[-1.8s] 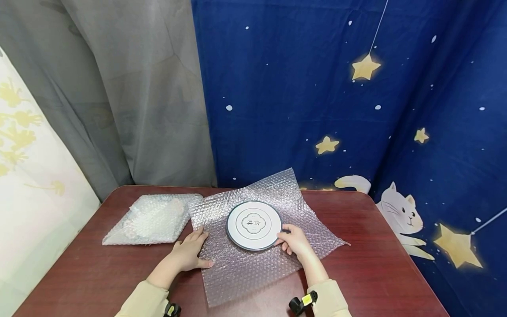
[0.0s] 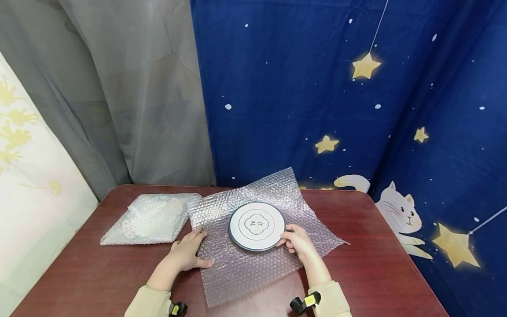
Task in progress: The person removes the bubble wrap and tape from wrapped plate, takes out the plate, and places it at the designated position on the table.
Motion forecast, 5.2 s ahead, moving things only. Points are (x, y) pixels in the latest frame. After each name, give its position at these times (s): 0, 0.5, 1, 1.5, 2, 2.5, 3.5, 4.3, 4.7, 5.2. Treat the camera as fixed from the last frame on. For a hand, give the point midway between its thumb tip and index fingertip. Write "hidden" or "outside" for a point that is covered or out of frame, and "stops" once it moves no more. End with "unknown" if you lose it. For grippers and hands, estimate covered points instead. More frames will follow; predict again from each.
white plate with blue rim: (257, 225) (260, 222) (268, 217) (282, 211) (295, 207) (309, 203) (335, 205) (344, 209) (348, 211) (351, 214)
right hand: (276, 234) (280, 231) (287, 227) (300, 224) (312, 221) (324, 221) (347, 225) (352, 230) (354, 232) (357, 233)

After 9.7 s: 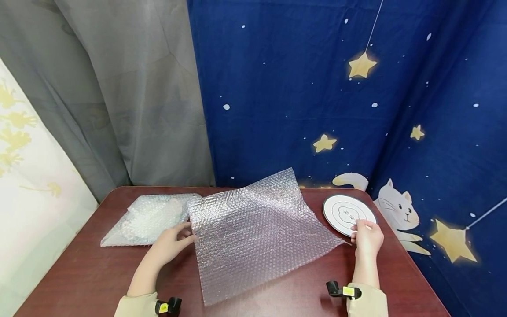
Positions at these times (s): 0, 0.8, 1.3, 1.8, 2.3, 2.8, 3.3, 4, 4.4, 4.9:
left hand: (187, 231) (167, 221) (150, 221) (135, 229) (125, 236) (116, 240) (103, 239) (100, 240) stops
right hand: (355, 222) (314, 212) (289, 210) (264, 212) (239, 216) (220, 218) (204, 215) (194, 217) (186, 221) (179, 223)

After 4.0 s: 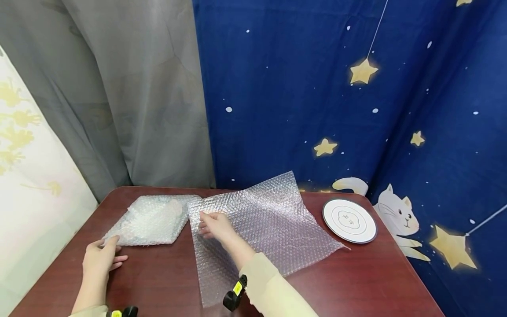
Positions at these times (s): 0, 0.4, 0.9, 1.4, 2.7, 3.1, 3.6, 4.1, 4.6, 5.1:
left hand: (99, 239) (99, 239) (96, 237) (96, 236) (111, 239) (111, 239) (110, 240) (107, 240) (103, 236) (103, 233)
right hand: (194, 218) (186, 222) (179, 224) (178, 225) (177, 223) (176, 222) (174, 221) (171, 221) (168, 217) (169, 216)

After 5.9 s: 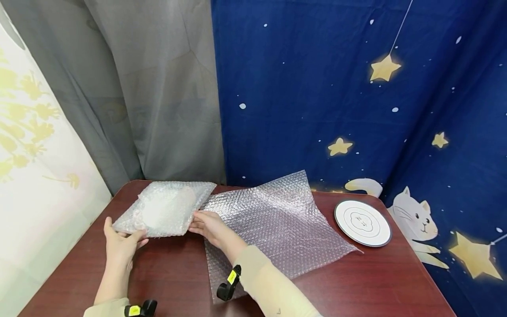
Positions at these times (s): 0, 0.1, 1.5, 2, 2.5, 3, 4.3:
bubble-wrapped plate: (166, 209) (167, 209) (187, 213) (200, 213) (212, 214) (226, 214) (258, 218)
left hand: (122, 225) (122, 224) (144, 222) (155, 220) (168, 218) (183, 217) (218, 219)
right hand: (185, 215) (187, 216) (206, 222) (215, 223) (226, 226) (240, 228) (271, 232)

